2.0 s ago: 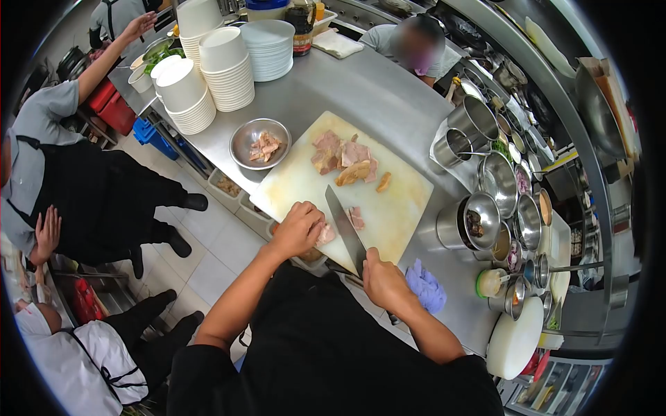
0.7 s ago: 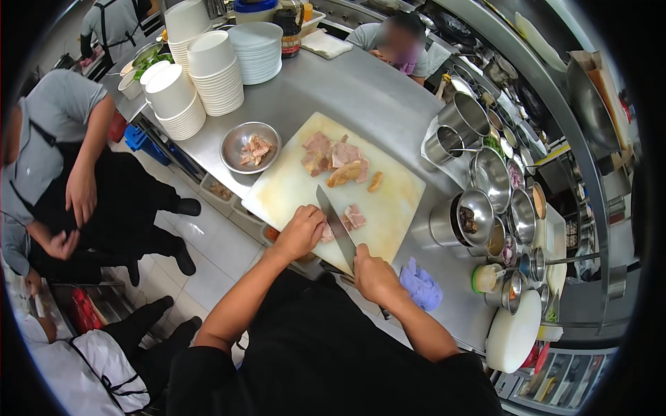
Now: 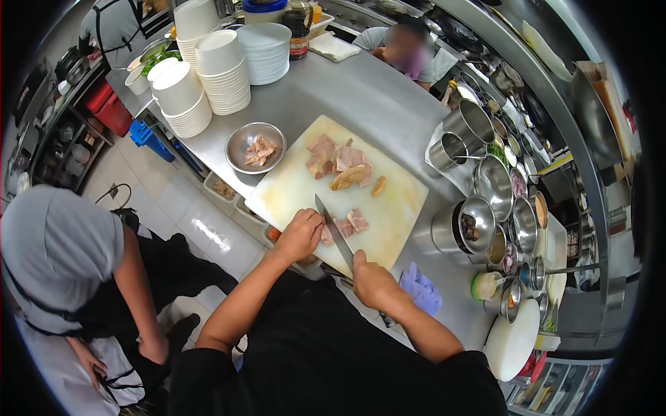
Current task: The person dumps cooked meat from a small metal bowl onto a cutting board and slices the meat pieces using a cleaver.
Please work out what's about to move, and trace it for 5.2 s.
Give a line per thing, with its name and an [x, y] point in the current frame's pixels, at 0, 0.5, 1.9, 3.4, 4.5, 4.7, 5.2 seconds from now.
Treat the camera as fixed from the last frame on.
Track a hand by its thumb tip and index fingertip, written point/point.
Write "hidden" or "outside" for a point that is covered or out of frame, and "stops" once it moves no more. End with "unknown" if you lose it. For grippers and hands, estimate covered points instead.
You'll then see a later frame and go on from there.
steel cleaver: [339, 240] [363, 241] [343, 246] [342, 246] [345, 248] [368, 255] [376, 257]
pink piece of meat: [331, 232] [328, 230] [333, 228] [351, 223] [351, 223] [326, 223] [364, 225]
left hand: [321, 226]/[322, 223] [317, 223]/[314, 214] [316, 228]/[317, 223] [310, 239]/[314, 232] [311, 237]/[314, 229] [321, 240]/[314, 217] [372, 230]/[365, 205]
right hand: [360, 272]/[362, 264] [380, 263]/[387, 261] [369, 270]/[372, 266] [359, 271]/[367, 268] [367, 273]/[373, 269] [379, 278]/[380, 278] [380, 275]/[376, 272]

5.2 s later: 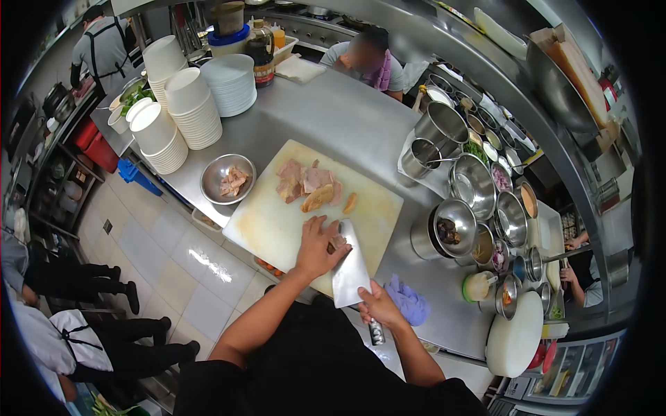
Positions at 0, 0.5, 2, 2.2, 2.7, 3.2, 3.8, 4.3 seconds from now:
steel cleaver: [352, 272] [287, 250] [382, 257] [374, 262] [362, 266] [363, 266] [356, 270] [362, 276]
pink piece of meat: [337, 242] [265, 204] [229, 182] stops
small browned meat strip: [350, 203] [350, 203] [340, 254] [337, 254] [339, 258] [336, 257] [336, 258] [239, 190]
left hand: [345, 246]/[334, 223] [273, 193]/[268, 183] [321, 261]/[334, 245] [327, 258]/[331, 248] [331, 252]/[332, 249] [329, 253]/[330, 248] [329, 253]/[329, 250] [295, 211]/[294, 203]
right hand: [358, 290]/[354, 287] [294, 261]/[294, 261] [396, 274]/[396, 279] [392, 277]/[396, 279] [392, 293]/[392, 287] [383, 291]/[388, 287] [384, 297]/[383, 290] [383, 294]/[388, 292]

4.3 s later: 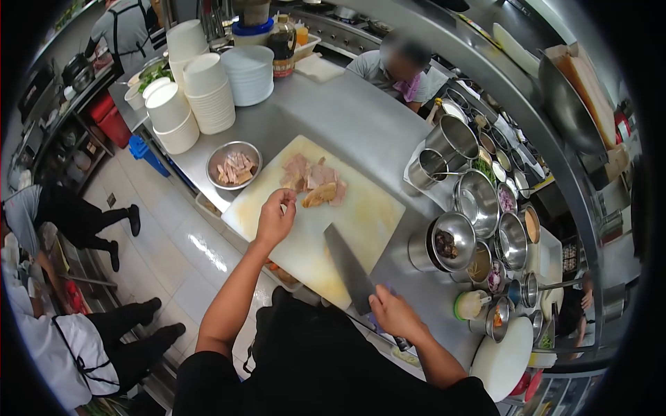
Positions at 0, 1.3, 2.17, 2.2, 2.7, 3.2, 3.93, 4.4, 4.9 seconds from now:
steel cleaver: [354, 277] [352, 269] [330, 258] [332, 258] [346, 256] [332, 261] [332, 262] [329, 262] [324, 264]
oblong golden-skinned meat piece: [321, 194] [307, 248] [298, 252] [298, 252] [318, 250] [331, 245] stops
left hand: [295, 204]/[295, 196] [294, 247]/[289, 239] [286, 256]/[300, 241] [286, 257]/[301, 241] [316, 252]/[311, 244] [314, 249]/[316, 245] [310, 250]/[311, 245] stops
right hand: [372, 298]/[378, 296] [369, 292]/[376, 292] [348, 274]/[352, 271] [350, 274]/[355, 271] [364, 275]/[369, 272] [355, 297]/[355, 287] [358, 294]/[357, 286] [355, 293]/[354, 286] [350, 295]/[349, 288]

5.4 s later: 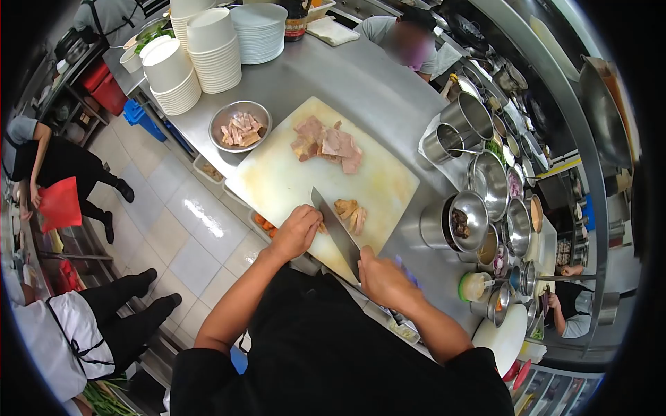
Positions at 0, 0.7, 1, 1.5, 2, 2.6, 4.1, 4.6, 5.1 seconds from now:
steel cleaver: [341, 238] [389, 226] [384, 233] [359, 242] [351, 233] [349, 231] [336, 240] [393, 247] [357, 246]
oblong golden-skinned meat piece: [349, 215] [343, 218] [339, 222] [324, 224] [345, 218] [347, 219] [349, 215] [348, 214] [355, 213]
left hand: [318, 223]/[320, 219] [349, 204]/[346, 193] [333, 190]/[331, 177] [323, 222]/[317, 214] [321, 226]/[325, 220] [324, 227]/[325, 219] [316, 224]/[319, 219] [331, 223]/[323, 193] [368, 219]/[355, 195]
right hand: [361, 263]/[369, 262] [395, 254]/[400, 255] [394, 257]/[398, 260] [376, 263]/[379, 260] [369, 255]/[373, 253] [373, 262]/[375, 256] [357, 275]/[361, 269] [398, 267]/[395, 267] [361, 261]/[360, 264]

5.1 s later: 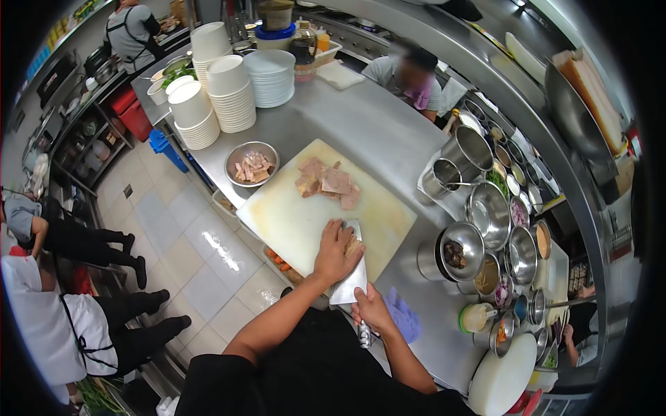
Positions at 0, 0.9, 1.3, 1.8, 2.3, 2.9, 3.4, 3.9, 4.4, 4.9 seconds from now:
steel cleaver: [351, 275] [325, 210] [381, 245] [378, 255] [374, 263] [346, 265] [342, 257] [345, 260] [358, 256] [356, 253]
oblong golden-skinned meat piece: [352, 245] [255, 163] stops
square slab of meat: [336, 182] [339, 182] [341, 183] [327, 200] [329, 251] [326, 252] [327, 251] [321, 257] [323, 256] hidden
left hand: [362, 250]/[350, 228] [269, 144]/[269, 142] [337, 178]/[327, 177] [317, 195]/[315, 194] [317, 257]/[315, 238] [317, 254]/[317, 245] [317, 254]/[316, 245] [313, 257]/[315, 244] [320, 265]/[322, 242] unknown
right hand: [354, 288]/[354, 292] [336, 236]/[333, 235] [384, 268]/[379, 267] [384, 278]/[382, 280] [387, 284]/[391, 290] [374, 294]/[378, 290] [378, 285]/[376, 279] [368, 280]/[371, 276] [376, 273]/[374, 256] unknown

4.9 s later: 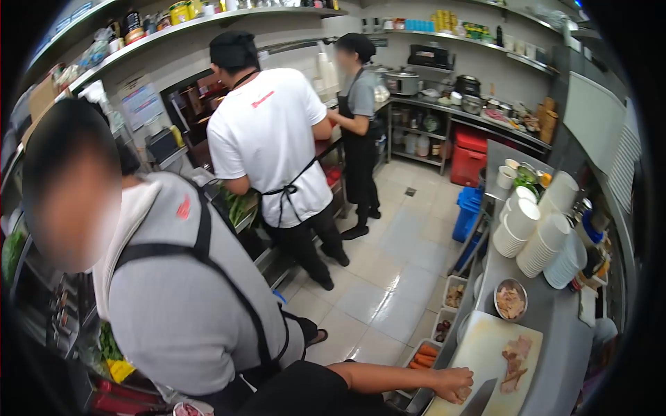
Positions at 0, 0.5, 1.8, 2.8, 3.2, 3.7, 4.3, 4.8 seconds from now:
steel cleaver: [473, 411] [473, 409] [471, 403] [469, 403] [471, 399] [467, 397] stops

